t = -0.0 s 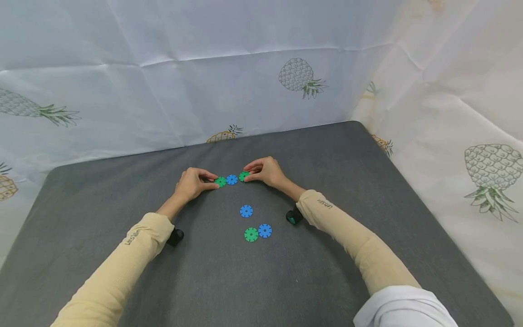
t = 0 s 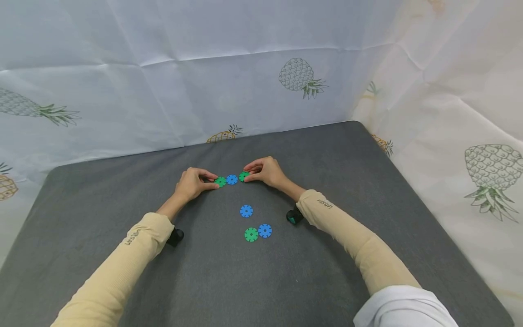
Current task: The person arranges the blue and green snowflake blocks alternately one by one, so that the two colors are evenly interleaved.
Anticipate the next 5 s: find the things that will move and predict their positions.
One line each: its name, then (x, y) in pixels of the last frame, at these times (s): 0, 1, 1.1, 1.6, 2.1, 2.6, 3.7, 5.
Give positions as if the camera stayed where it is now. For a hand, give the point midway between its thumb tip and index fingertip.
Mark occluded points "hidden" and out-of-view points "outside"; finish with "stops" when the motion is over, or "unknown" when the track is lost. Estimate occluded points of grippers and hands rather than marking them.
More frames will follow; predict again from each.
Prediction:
right hand: (243, 175) (244, 176) (244, 177) (245, 176) (245, 176) (250, 175) (260, 198) (269, 230)

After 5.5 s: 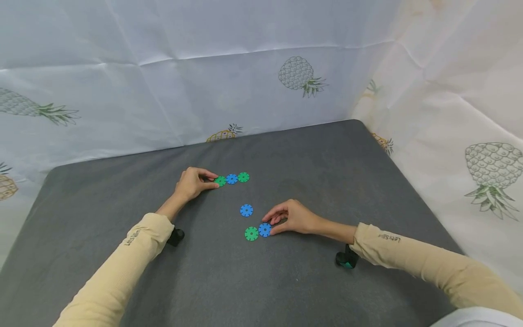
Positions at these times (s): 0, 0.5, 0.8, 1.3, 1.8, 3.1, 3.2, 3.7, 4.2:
blue snowflake block: (265, 230) (265, 231) (265, 230) (266, 231) (266, 224) (273, 188) (273, 185) (272, 175) (270, 170)
right hand: (266, 231) (265, 232) (266, 233) (265, 233) (266, 226) (274, 188) (275, 186) (274, 174) (272, 169)

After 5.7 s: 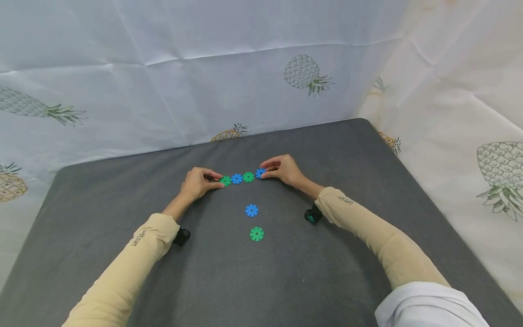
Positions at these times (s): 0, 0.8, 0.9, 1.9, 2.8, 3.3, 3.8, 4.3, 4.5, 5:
right hand: (261, 172) (260, 173) (262, 173) (263, 173) (264, 187) (262, 203) (260, 221) (258, 231) (256, 233) (255, 238)

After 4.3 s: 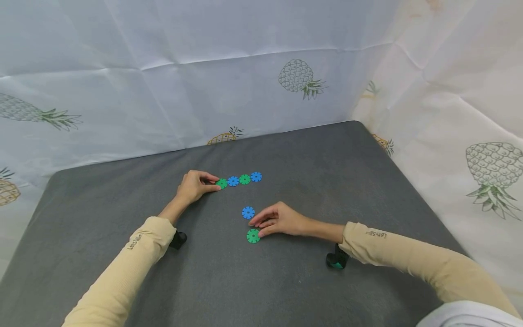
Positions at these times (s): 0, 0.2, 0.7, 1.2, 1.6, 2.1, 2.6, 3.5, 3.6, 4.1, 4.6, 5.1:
green snowflake block: (253, 235) (253, 235) (253, 236) (253, 236) (252, 231) (259, 217) (268, 207) (279, 185) (278, 182) (274, 174) stops
right hand: (254, 232) (253, 235) (252, 240) (248, 241) (249, 234) (258, 218) (267, 207) (281, 184) (280, 181) (276, 172) (271, 174) (271, 175)

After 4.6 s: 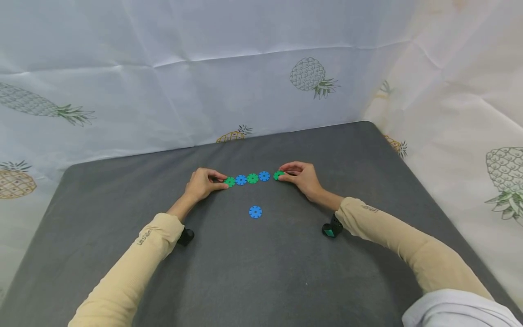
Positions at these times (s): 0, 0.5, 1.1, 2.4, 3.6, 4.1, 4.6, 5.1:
right hand: (280, 173) (279, 174) (280, 175) (278, 175) (275, 203) (268, 222) (263, 216) (258, 214)

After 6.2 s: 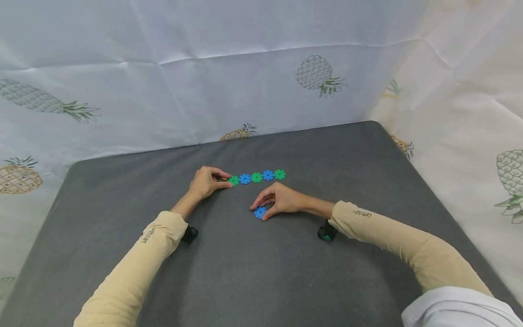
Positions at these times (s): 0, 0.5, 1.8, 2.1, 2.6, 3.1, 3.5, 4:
blue snowflake block: (260, 213) (261, 212) (265, 204) (269, 203) (278, 198) (287, 195) (294, 192) (302, 187)
right hand: (256, 216) (259, 215) (264, 205) (267, 203) (277, 199) (287, 195) (294, 192) (302, 188)

